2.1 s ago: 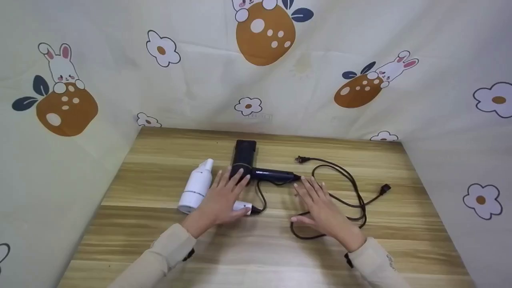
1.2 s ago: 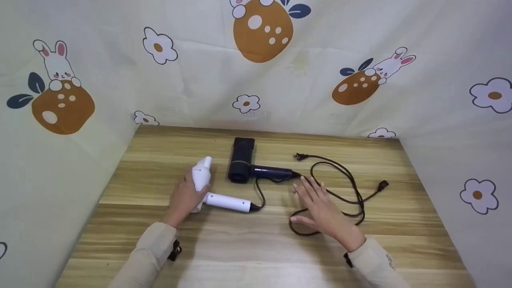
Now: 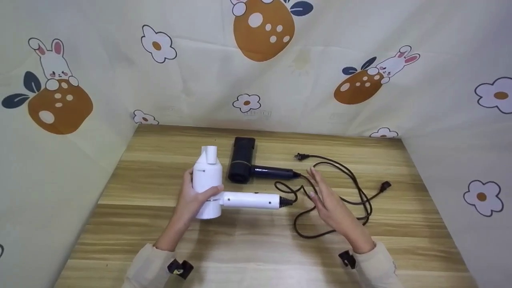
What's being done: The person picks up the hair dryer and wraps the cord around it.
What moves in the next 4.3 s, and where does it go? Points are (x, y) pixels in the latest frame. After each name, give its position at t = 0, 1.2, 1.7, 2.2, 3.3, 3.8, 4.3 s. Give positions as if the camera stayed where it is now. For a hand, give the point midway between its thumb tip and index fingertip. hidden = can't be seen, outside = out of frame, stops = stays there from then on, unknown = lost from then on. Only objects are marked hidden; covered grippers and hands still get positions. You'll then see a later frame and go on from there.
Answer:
white hair dryer with black cord: (213, 190) (218, 184) (223, 183) (229, 184) (218, 172) (220, 172) (225, 184)
left hand: (207, 179) (218, 169) (220, 168) (225, 172) (212, 167) (219, 171) (229, 173)
right hand: (308, 183) (283, 196) (292, 204) (302, 193) (291, 206) (302, 205) (309, 200)

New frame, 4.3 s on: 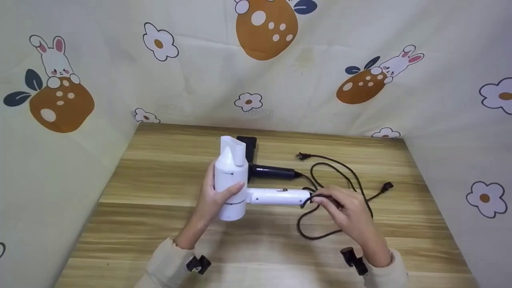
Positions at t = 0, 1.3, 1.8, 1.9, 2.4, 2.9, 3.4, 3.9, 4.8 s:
white hair dryer with black cord: (235, 187) (233, 187) (227, 179) (225, 176) (229, 177) (239, 188) (243, 196) (233, 187) (229, 181)
left hand: (231, 173) (226, 173) (218, 164) (217, 162) (224, 165) (237, 175) (243, 180) (227, 171) (223, 165)
right hand: (311, 200) (306, 194) (293, 207) (293, 211) (307, 209) (323, 188) (316, 183) (299, 202) (298, 219)

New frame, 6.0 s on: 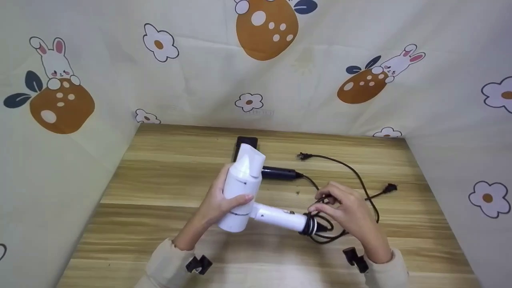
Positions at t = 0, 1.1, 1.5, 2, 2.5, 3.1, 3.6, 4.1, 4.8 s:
white hair dryer with black cord: (244, 196) (236, 187) (232, 181) (234, 182) (240, 187) (250, 197) (248, 203) (242, 192) (235, 183)
left hand: (244, 182) (230, 174) (225, 168) (227, 168) (236, 173) (250, 182) (250, 188) (236, 176) (228, 168)

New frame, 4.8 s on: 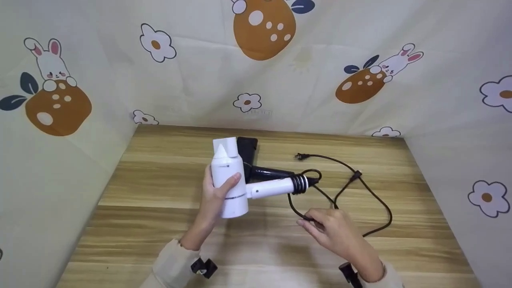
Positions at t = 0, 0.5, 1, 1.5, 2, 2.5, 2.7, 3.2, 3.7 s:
white hair dryer with black cord: (234, 184) (239, 190) (247, 198) (247, 200) (249, 200) (245, 194) (238, 183) (242, 187) (250, 200)
left hand: (226, 169) (235, 177) (246, 184) (248, 187) (247, 186) (241, 181) (235, 172) (238, 175) (251, 189)
right hand: (299, 226) (310, 210) (315, 200) (314, 200) (305, 207) (298, 215) (296, 226) (301, 220) (306, 206)

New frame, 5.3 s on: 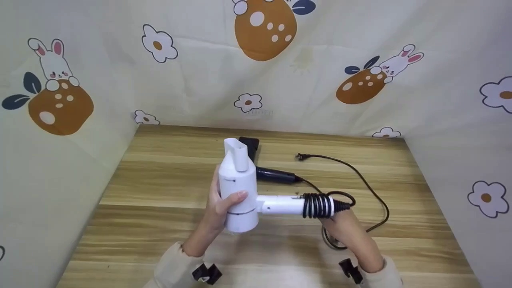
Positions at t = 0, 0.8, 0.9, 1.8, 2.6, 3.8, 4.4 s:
left hand: (237, 180) (236, 173) (237, 174) (252, 187) (246, 192) (238, 183) (233, 172)
right hand: (311, 214) (300, 221) (299, 220) (302, 218) (305, 210) (296, 225) (288, 224)

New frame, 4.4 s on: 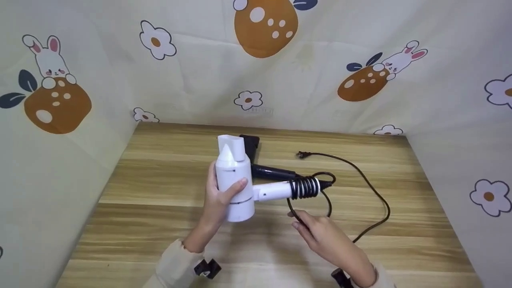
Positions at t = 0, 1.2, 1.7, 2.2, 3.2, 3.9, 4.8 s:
white hair dryer with black cord: (239, 186) (251, 197) (260, 209) (258, 212) (320, 159) (378, 156) (382, 154)
left hand: (233, 172) (252, 184) (262, 200) (259, 207) (234, 191) (236, 198) (240, 200)
right hand: (289, 223) (306, 217) (296, 206) unknown

